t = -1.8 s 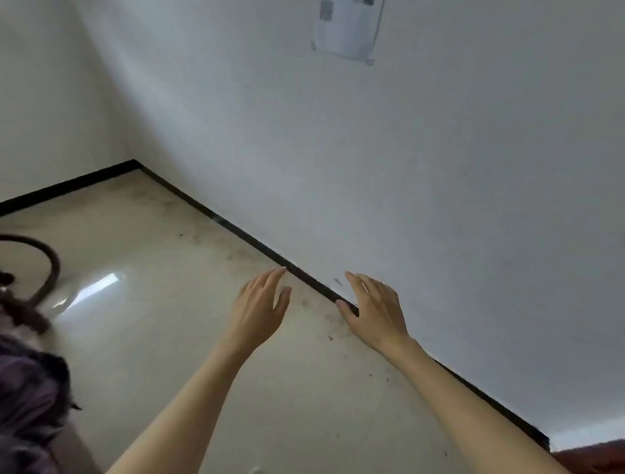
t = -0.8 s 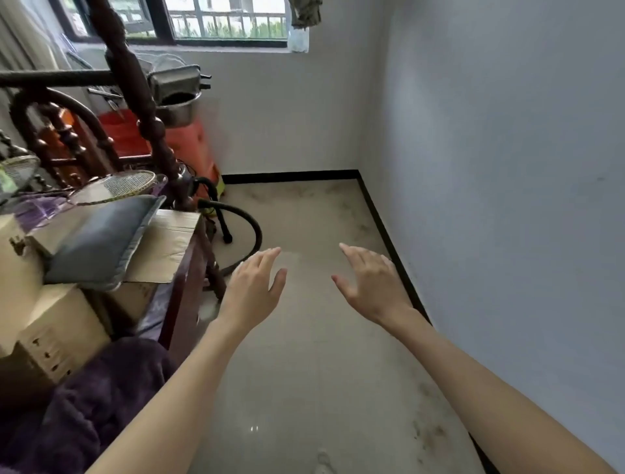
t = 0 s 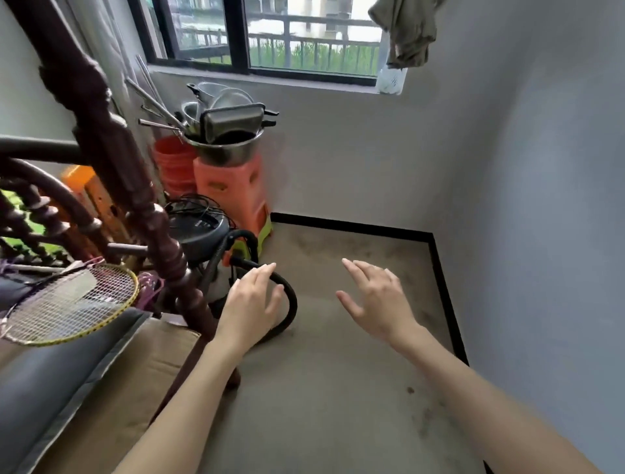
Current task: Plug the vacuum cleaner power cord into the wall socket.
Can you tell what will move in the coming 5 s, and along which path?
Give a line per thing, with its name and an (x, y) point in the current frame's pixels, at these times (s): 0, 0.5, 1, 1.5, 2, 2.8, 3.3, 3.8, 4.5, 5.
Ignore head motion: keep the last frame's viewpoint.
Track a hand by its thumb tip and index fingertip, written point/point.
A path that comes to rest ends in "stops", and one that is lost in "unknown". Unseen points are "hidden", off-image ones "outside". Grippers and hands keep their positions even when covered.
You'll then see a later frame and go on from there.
gray canister vacuum cleaner: (195, 239) (195, 239) (195, 239) (195, 239) (195, 239) (193, 232) (197, 232) (212, 236) (250, 247) (270, 257)
black power cord with plug: (193, 209) (193, 209) (193, 209) (193, 209) (193, 209) (183, 214) (189, 215) (204, 218) (244, 228) (266, 238)
black vacuum hose with brush nozzle: (292, 308) (292, 308) (292, 308) (292, 308) (292, 308) (259, 290) (254, 285) (266, 287) (294, 301) (306, 318)
left hand: (280, 286)/(271, 265) (270, 207)/(261, 195) (239, 181)/(228, 176) (205, 186)/(195, 183) (201, 208)/(189, 206) (213, 229)/(194, 223) (215, 231)/(197, 223) (232, 238)/(214, 229) (247, 243)/(233, 232) (258, 256)/(255, 244)
right hand: (337, 292)/(346, 269) (311, 198)/(313, 186) (273, 172)/(270, 165) (233, 175)/(227, 168) (202, 197)/(194, 194) (203, 217)/(197, 215) (196, 214)/(188, 209) (208, 215)/(203, 216) (249, 233)/(247, 232) (269, 244)/(267, 241)

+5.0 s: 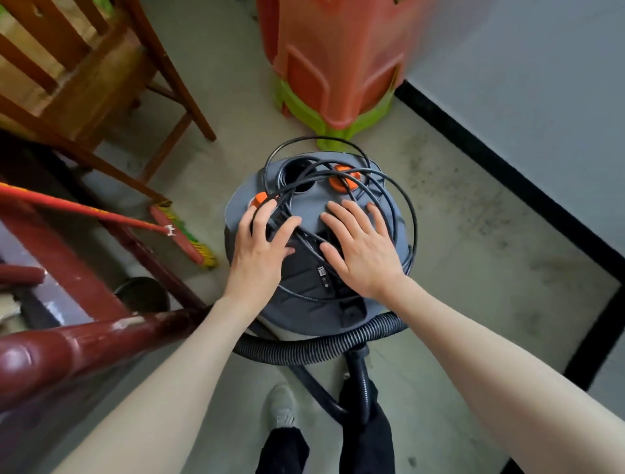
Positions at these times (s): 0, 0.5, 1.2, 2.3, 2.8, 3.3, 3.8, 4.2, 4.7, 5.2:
gray canister vacuum cleaner: (316, 244) (333, 307) (288, 397) outside outside outside outside stops
black power cord with plug: (332, 200) (360, 268) (330, 371) outside outside outside outside outside outside outside
black vacuum hose with brush nozzle: (327, 350) (316, 404) (245, 454) outside outside outside outside stops
left hand: (285, 245)/(291, 217) (301, 317)/(316, 295) (244, 400)/(271, 395) outside outside outside outside outside outside outside
right hand: (322, 239)/(327, 214) (341, 327)/(353, 295) (272, 448)/(304, 417) outside outside outside outside outside outside outside

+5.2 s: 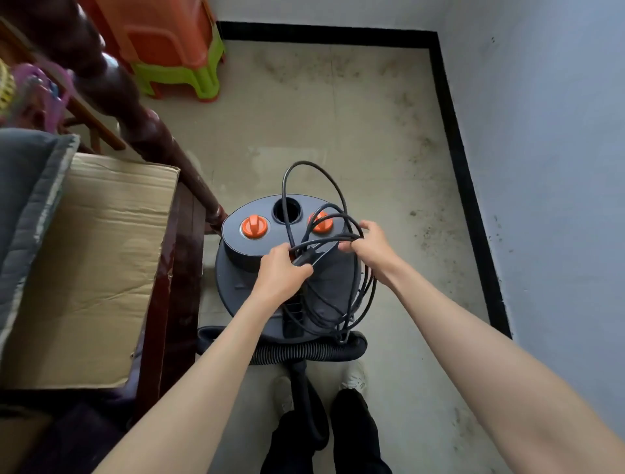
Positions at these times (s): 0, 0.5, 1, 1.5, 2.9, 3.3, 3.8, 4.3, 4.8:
black power cord with plug: (330, 249) (409, 229) outside outside outside outside outside outside outside
left hand: (307, 263)/(306, 257) (404, 224)/(403, 222) outside outside outside outside outside outside outside
right hand: (340, 248)/(356, 226) (393, 305)/(396, 257) (604, 240)/(597, 232) outside outside outside outside outside outside

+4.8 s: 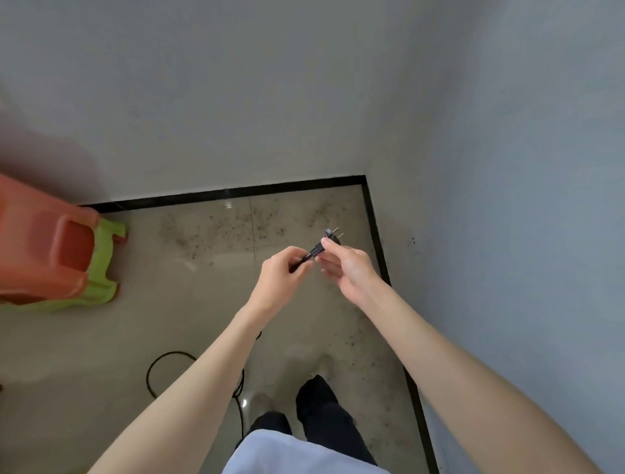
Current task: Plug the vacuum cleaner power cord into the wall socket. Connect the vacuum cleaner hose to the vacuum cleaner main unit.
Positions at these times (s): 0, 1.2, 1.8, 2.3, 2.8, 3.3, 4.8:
black power cord with plug: (239, 376) (367, 253) (370, 254) (374, 254) (212, 381) stops
left hand: (309, 262)/(309, 264) (404, 242)/(402, 241) (405, 242)/(403, 240) (409, 241)/(404, 243) (386, 230)/(386, 214) (287, 153)/(277, 116) outside
right hand: (320, 241)/(321, 247) (425, 240)/(424, 220) (425, 240)/(423, 220) (426, 240)/(424, 220) (413, 238)/(416, 221) (346, 168)/(355, 133) outside

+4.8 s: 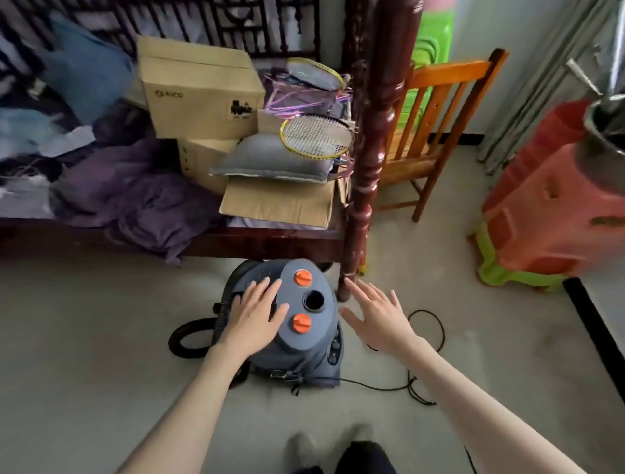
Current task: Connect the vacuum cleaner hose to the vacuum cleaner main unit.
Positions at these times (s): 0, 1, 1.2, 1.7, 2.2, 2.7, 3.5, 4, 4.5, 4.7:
black vacuum hose with brush nozzle: (190, 337) (221, 291) (225, 292) (211, 293) (175, 298) (170, 326) (160, 313) (236, 283) (328, 268) (355, 243)
left hand: (285, 301)/(277, 273) (215, 327)/(213, 321) (222, 330)/(221, 326) (216, 313)/(213, 312) (194, 310)/(191, 308) (181, 303)/(187, 306) (183, 325)/(202, 278) (255, 286)/(279, 255) (327, 280)/(342, 248) (346, 259)/(367, 231)
right hand: (340, 306)/(345, 273) (249, 292)/(260, 279) (253, 294)/(263, 283) (252, 294)/(262, 278) (245, 368)/(246, 386) (221, 401)/(215, 405) (260, 333)/(267, 325) (342, 294)/(345, 301) (402, 279)/(398, 291) (426, 261)/(425, 270)

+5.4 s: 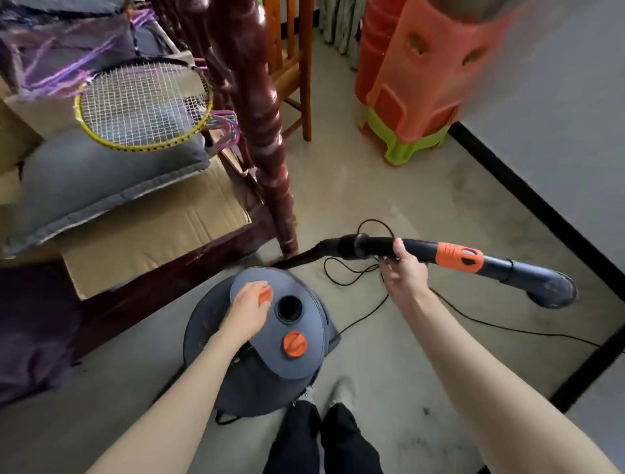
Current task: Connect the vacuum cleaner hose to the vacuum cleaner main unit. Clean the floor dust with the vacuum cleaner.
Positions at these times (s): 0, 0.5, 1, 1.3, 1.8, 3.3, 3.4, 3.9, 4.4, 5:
black vacuum hose with brush nozzle: (350, 246) (319, 267) (322, 269) (325, 274) (327, 275) outside outside outside (619, 79) (564, 76)
left hand: (267, 300)/(266, 281) (274, 319)/(256, 288) (293, 364)/(282, 357) (291, 358)/(290, 340) (290, 351)/(298, 336) outside outside outside outside (607, 20)/(597, 29)
right hand: (392, 243)/(396, 245) (353, 261)/(360, 263) (355, 265)/(362, 268) (359, 271)/(366, 276) (361, 272)/(369, 276) outside outside outside (618, 44)/(617, 39) (548, 85)/(546, 87)

